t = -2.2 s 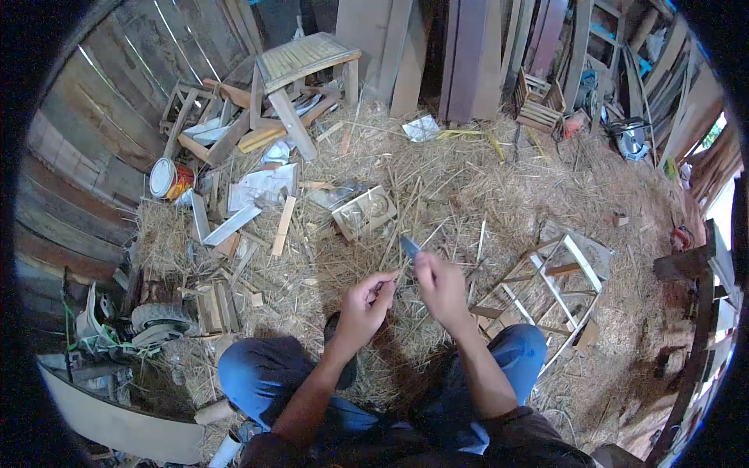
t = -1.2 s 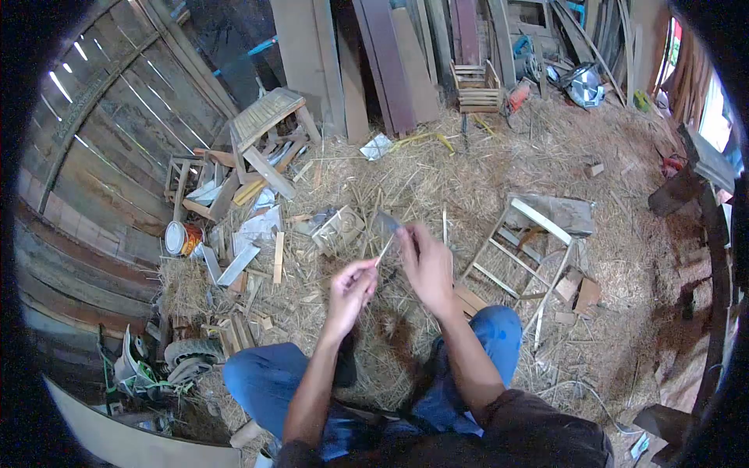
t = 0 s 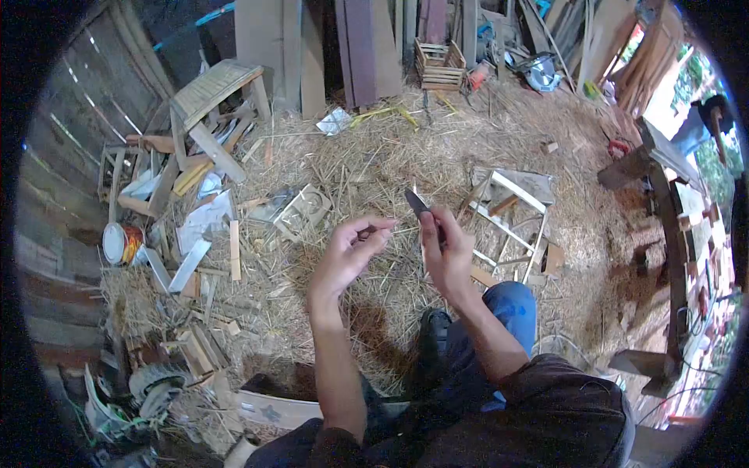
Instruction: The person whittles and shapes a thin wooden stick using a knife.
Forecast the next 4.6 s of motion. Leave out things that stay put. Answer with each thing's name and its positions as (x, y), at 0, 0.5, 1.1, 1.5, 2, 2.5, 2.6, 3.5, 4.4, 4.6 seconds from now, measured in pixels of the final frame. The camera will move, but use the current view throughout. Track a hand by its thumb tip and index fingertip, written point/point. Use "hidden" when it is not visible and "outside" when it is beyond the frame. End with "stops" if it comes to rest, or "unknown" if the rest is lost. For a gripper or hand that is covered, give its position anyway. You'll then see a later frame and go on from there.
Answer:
small carving knife: (423, 209) (440, 177) (412, 166) (288, 219) (513, 229) (532, 244) (540, 230) (553, 245) (515, 250) (495, 267)
thin wooden stick: (396, 223) (402, 191) (333, 228) (286, 263) (422, 276) (505, 250) (507, 249) (521, 264) (475, 267) (472, 276)
left hand: (391, 234)/(398, 225) (388, 209)/(396, 195) (313, 267)/(325, 243) (271, 286)/(285, 261) (392, 315)/(402, 288) (481, 288)/(483, 263) (488, 292)/(487, 263) (503, 290)/(501, 264) (459, 302)/(457, 278) (458, 304)/(458, 282)
right hand: (427, 217)/(429, 216) (447, 186)/(448, 183) (409, 180)/(411, 178) (296, 239)/(314, 230) (518, 245)/(527, 241) (542, 251)/(536, 247) (541, 240)/(538, 236) (561, 256)/(549, 255) (516, 265)/(512, 266) (506, 277)/(499, 275)

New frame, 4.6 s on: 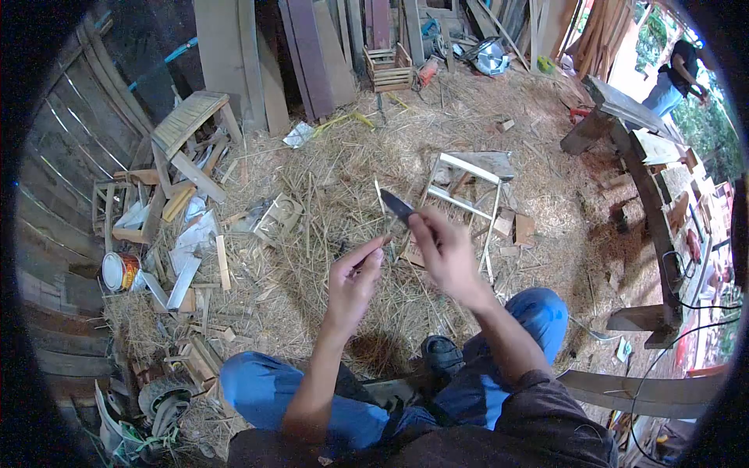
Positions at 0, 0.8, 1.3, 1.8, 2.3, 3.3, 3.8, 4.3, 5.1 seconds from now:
small carving knife: (406, 214) (444, 189) (405, 219) (427, 199) (410, 213) (407, 223) (436, 196) (400, 232) (397, 233)
thin wooden stick: (393, 228) (412, 223) (385, 227) (408, 227) (396, 233) (398, 235) (403, 229) (398, 225) (403, 216)
left hand: (381, 251)/(385, 237) (388, 261)/(392, 248) (375, 258)/(380, 251) (390, 257)/(392, 250) (383, 256)/(385, 255) (379, 262)/(380, 257) (377, 261)/(381, 252) (369, 259)/(375, 247) (375, 260)/(380, 244)
right hand: (416, 221)/(415, 222) (443, 198)/(449, 202) (406, 226)/(412, 235) (428, 210)/(426, 221) (413, 219)/(416, 235) (412, 225)/(417, 239) (433, 204)/(434, 216) (410, 233)/(415, 242) (404, 235)/(413, 242)

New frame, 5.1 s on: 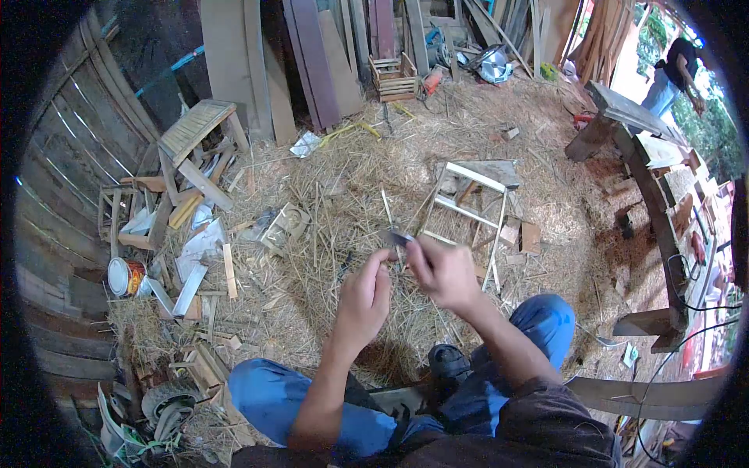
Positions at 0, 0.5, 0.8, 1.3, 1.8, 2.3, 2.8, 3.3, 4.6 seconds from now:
small carving knife: (406, 242) (445, 207) (435, 210) (415, 227) (445, 201) (406, 243) (446, 205) (439, 209) (435, 210)
left hand: (384, 269)/(389, 253) (388, 276)/(397, 262) (383, 279)/(390, 266) (380, 269)/(385, 261) (387, 272)/(388, 261) (387, 268)/(392, 257) (389, 276)/(393, 270) (379, 277)/(382, 267) (388, 273)/(392, 265)
right hand: (412, 244)/(422, 251) (446, 210)/(445, 224) (438, 218)/(436, 238) (421, 225)/(425, 238) (438, 210)/(438, 220) (408, 245)/(417, 253) (447, 208)/(444, 221) (446, 211)/(446, 229) (445, 212)/(440, 230)

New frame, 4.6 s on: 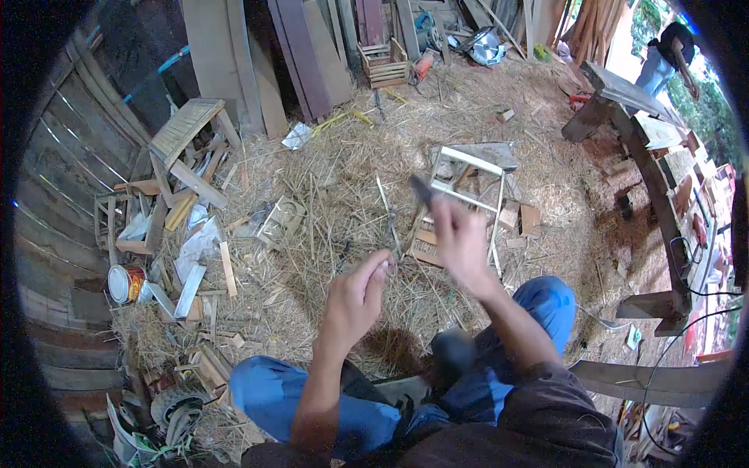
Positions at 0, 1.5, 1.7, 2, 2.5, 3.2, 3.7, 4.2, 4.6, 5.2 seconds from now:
small carving knife: (429, 198) (437, 198) (422, 212) (398, 244) (418, 216) (421, 216) (444, 193) (450, 195) (458, 188) (456, 186)
thin wooden stick: (411, 228) (411, 226) (411, 227) (413, 224) (409, 229) (410, 229) (415, 223) (414, 221) (418, 220) (422, 215)
right hand: (440, 199)/(436, 218) (440, 204)/(440, 216) (427, 220)/(425, 222) (405, 244)/(406, 244) (428, 221)/(425, 223) (428, 216)/(430, 227) (441, 204)/(437, 206) (455, 200)/(448, 212) (466, 190)/(462, 207) (469, 188)/(459, 203)

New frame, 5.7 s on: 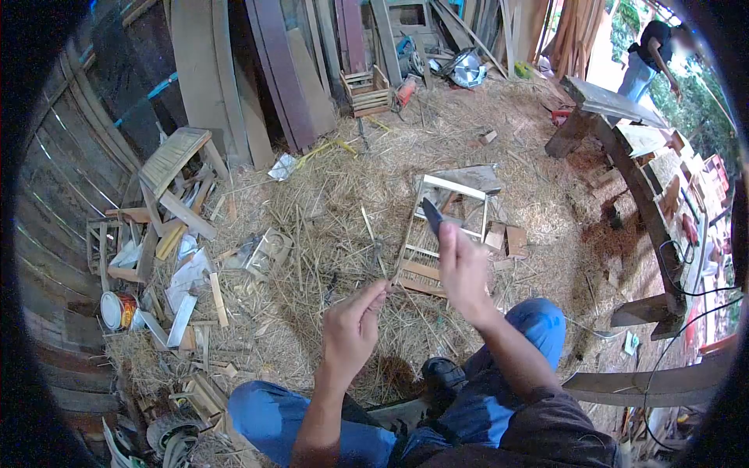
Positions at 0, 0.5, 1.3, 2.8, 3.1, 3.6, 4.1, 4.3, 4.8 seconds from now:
small carving knife: (438, 223) (415, 233) (400, 253) (434, 215) (441, 217) (445, 216) (434, 223) (450, 207) (448, 226)
right hand: (443, 226)/(437, 233) (419, 238)/(416, 241) (405, 256)/(405, 261) (438, 218)/(435, 227) (448, 216)/(444, 228) (451, 218)/(447, 226) (441, 224)/(429, 227) (450, 219)/(440, 219) (438, 244)/(438, 239)

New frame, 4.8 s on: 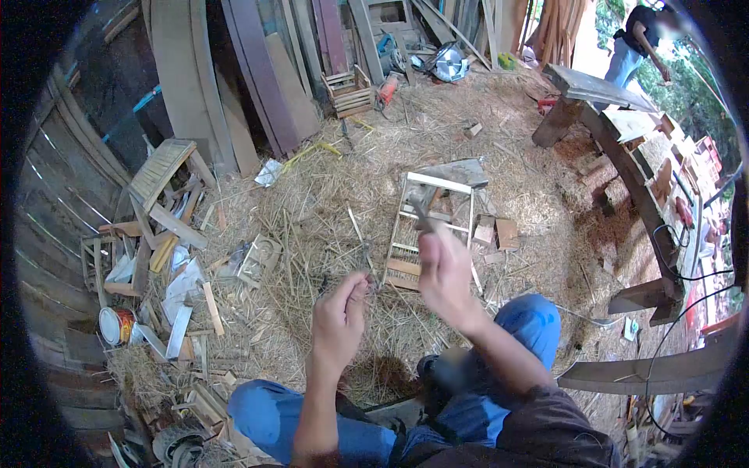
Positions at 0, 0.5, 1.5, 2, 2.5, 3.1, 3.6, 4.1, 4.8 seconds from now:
small carving knife: (425, 225) (443, 226) (434, 218) (385, 279) (388, 269) (379, 266) (364, 285) (374, 278) (421, 209)
thin wooden stick: (390, 256) (416, 261) (382, 258) (357, 278) (314, 199) (347, 266) (378, 211) (389, 202) (376, 244)
left hand: (364, 288)/(367, 274) (392, 292)/(394, 279) (341, 292)/(343, 279) (316, 290)/(311, 277) (329, 287)/(314, 262) (334, 279)/(338, 271) (348, 303)/(350, 281) (356, 302)/(363, 300) (340, 311)/(346, 290)
right hand: (415, 243)/(415, 238) (443, 223)/(449, 229) (430, 223)/(433, 215) (371, 286)/(375, 280) (359, 284)/(356, 285) (360, 280)/(360, 273) (348, 303)/(360, 275) (362, 297)/(378, 267) (395, 231)/(409, 213)

